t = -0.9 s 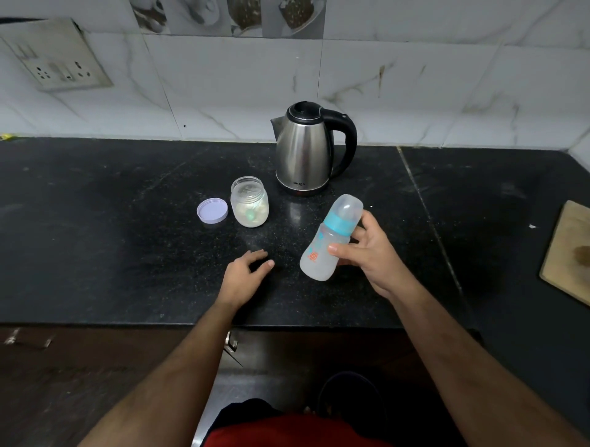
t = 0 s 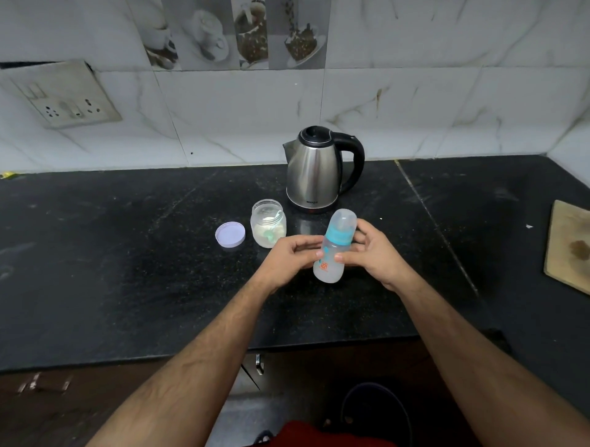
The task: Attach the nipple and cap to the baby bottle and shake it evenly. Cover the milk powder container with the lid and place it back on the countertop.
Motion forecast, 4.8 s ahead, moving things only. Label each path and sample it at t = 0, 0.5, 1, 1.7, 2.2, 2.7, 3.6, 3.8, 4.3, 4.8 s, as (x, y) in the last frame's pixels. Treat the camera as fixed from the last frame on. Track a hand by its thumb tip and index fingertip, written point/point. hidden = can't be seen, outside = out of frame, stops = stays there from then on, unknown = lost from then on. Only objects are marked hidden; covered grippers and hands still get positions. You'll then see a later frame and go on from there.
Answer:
baby bottle with teal collar: (336, 246) (341, 212) (338, 205) stops
lavender jar lid: (230, 234) (230, 234) (230, 234) (230, 234) (230, 234) (230, 234) (233, 233) (235, 227) (256, 193) (269, 199)
left hand: (320, 255)/(323, 240) (330, 222)/(334, 206) (330, 221)/(335, 202) (335, 228)/(329, 211) (279, 262)/(275, 252) (270, 236)/(254, 213) (245, 243)/(231, 215) (245, 234)/(233, 212) (251, 183)/(255, 193) (268, 192)/(279, 186)
right hand: (335, 260)/(337, 226) (341, 225)/(342, 196) (342, 217)/(338, 190) (353, 217)/(359, 199) (301, 257)/(301, 247) (267, 246)/(276, 210) (270, 241)/(286, 213) (271, 242)/(287, 214) (267, 244)/(282, 213) (267, 237)/(279, 211)

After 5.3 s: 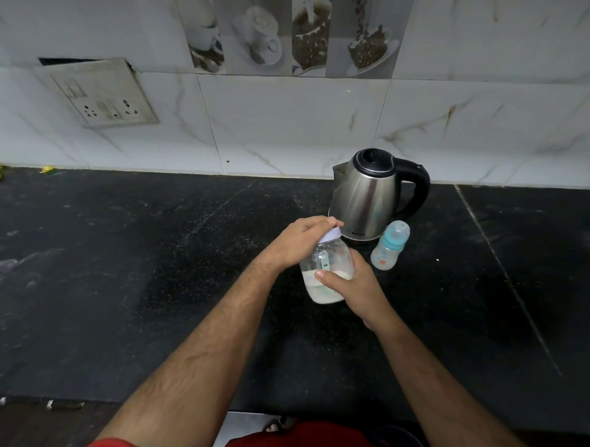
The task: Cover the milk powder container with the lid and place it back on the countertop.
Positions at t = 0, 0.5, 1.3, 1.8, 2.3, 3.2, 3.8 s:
clear milk powder jar: (326, 269) (330, 272) (340, 271) (334, 275) (342, 268) (343, 250) (343, 250)
lavender jar lid: (324, 234) (325, 236) (338, 234) (337, 235) (346, 234) stops
left hand: (333, 216)/(345, 225) (337, 225)/(344, 226) (353, 224)/(343, 213) (347, 237)/(344, 210) (320, 239)/(332, 238) (335, 262)/(326, 239) (331, 261)/(328, 240)
right hand: (315, 274)/(325, 249) (317, 277)/(330, 249) (331, 277)/(339, 243) (328, 280)/(325, 252) (338, 283)/(346, 245) (347, 267)/(356, 235) (352, 268)/(359, 235)

